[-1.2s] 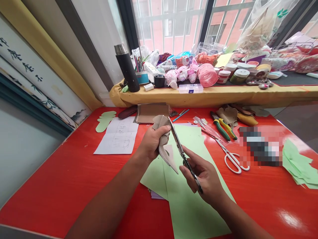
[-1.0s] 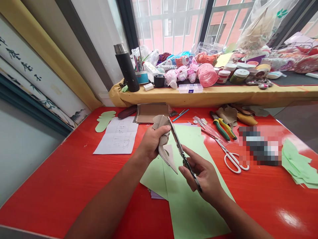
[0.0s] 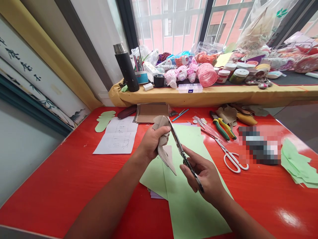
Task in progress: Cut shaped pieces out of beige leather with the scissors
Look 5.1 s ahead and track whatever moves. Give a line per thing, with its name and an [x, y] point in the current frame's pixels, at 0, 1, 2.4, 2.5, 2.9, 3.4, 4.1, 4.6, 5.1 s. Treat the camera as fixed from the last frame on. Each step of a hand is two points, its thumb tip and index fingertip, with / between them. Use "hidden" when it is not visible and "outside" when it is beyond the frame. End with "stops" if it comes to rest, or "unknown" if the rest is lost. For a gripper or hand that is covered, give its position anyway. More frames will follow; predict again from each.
beige leather piece: [163, 139] [166, 140] [162, 134] [162, 134] [161, 133] [162, 134] [163, 135] [164, 136] [173, 140]
large black-handled metal scissors: [184, 157] [191, 146] [185, 154] [184, 154] [184, 154] [184, 154] [185, 155] [190, 146] [192, 146]
left hand: [173, 127]/[164, 132] [180, 127]/[169, 135] [171, 122]/[164, 121] [170, 121]/[162, 120] [169, 121]/[162, 120] [170, 123]/[165, 123] [170, 123]/[165, 123] [173, 124]/[166, 124] [181, 129]/[177, 130]
right hand: [180, 163]/[178, 146] [186, 154]/[185, 138] [179, 164]/[179, 142] [178, 165]/[178, 143] [178, 166]/[178, 143] [179, 166]/[178, 143] [180, 164]/[178, 144] [185, 155]/[186, 138] [186, 153]/[187, 137]

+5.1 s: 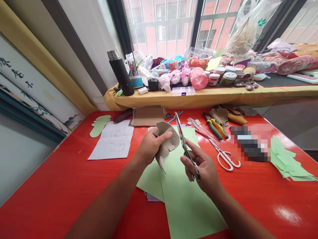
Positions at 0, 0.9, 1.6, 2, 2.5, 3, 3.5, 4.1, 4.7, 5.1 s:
beige leather piece: [167, 141] [166, 148] [158, 147] stops
large black-handled metal scissors: [185, 147] [183, 148] [177, 155] stops
left hand: [175, 131]/[171, 132] [173, 133]/[172, 136] [166, 129]/[161, 137] [164, 129]/[161, 136] [163, 128]/[158, 135] [163, 127]/[157, 134] [163, 127]/[156, 135] [163, 128]/[154, 136] [163, 127]/[158, 133] [162, 126]/[158, 133]
right hand: [180, 154]/[181, 138] [178, 156]/[179, 139] [173, 166]/[172, 145] [172, 168]/[171, 146] [172, 168]/[171, 146] [173, 169]/[171, 146] stops

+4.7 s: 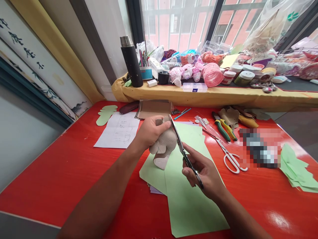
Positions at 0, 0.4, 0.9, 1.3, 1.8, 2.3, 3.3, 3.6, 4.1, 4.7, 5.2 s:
beige leather piece: [166, 141] [166, 142] [166, 142] [166, 142] [167, 142] [168, 142] [170, 142] [176, 147] [175, 151] [177, 151] [177, 161]
large black-handled metal scissors: [185, 153] [185, 153] [185, 154] [185, 154] [186, 154] [185, 153] [190, 146] [192, 145] [191, 146] [199, 140] [192, 144]
left hand: [173, 121]/[167, 128] [173, 121]/[167, 127] [174, 121]/[168, 127] [174, 123]/[168, 128] [175, 123]/[167, 129] [175, 123]/[169, 129] [178, 122]/[175, 127] [186, 129]/[183, 133] [189, 140]/[186, 136] [185, 142]/[183, 136] [187, 147]/[185, 143]
right hand: [180, 166]/[178, 142] [181, 167]/[178, 142] [181, 166]/[178, 142] [182, 167]/[178, 143] [182, 165]/[178, 143] [181, 162]/[178, 143] [186, 154]/[185, 138] [188, 151]/[186, 136] [186, 153]/[185, 138] [195, 144]/[195, 132] [187, 150]/[186, 135]

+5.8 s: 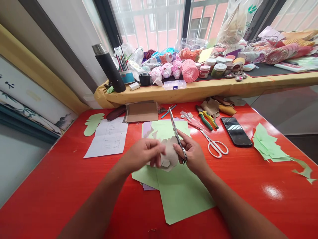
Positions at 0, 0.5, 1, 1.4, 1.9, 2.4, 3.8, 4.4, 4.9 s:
beige leather piece: [169, 153] [162, 154] [163, 151] [163, 150] [156, 146] [135, 132] [134, 136] stops
large black-handled metal scissors: [177, 136] [179, 135] [180, 136] [178, 135] [174, 138] [159, 161] [157, 159] [158, 158] [161, 157]
left hand: [168, 147]/[164, 157] [167, 159]/[170, 162] [170, 153]/[172, 154] [166, 153]/[169, 153] [154, 139]/[159, 139] [131, 128]/[137, 129] [135, 131]/[137, 136] [130, 128]/[139, 133] [110, 125]/[121, 144]
right hand: [172, 143]/[174, 129] [174, 142]/[176, 128] [174, 142]/[175, 128] [172, 144]/[175, 129] [169, 146]/[172, 132] [160, 178]/[153, 155] [157, 174]/[154, 156] [156, 171]/[155, 153] [158, 169]/[156, 150]

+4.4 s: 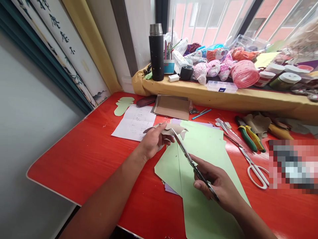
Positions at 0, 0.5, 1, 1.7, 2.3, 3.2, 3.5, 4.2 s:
large black-handled metal scissors: [192, 163] [198, 164] [198, 162] [190, 164] [190, 160] [188, 158] stops
left hand: [169, 121]/[174, 129] [157, 112]/[158, 135] [177, 130]/[170, 138] [172, 128]/[167, 134] stops
right hand: [192, 178]/[184, 155] [198, 178]/[188, 153] [198, 174]/[188, 152] [189, 176]/[182, 157] [191, 172]/[182, 154] [192, 172]/[181, 153] [192, 171]/[180, 154] [191, 168]/[180, 153]

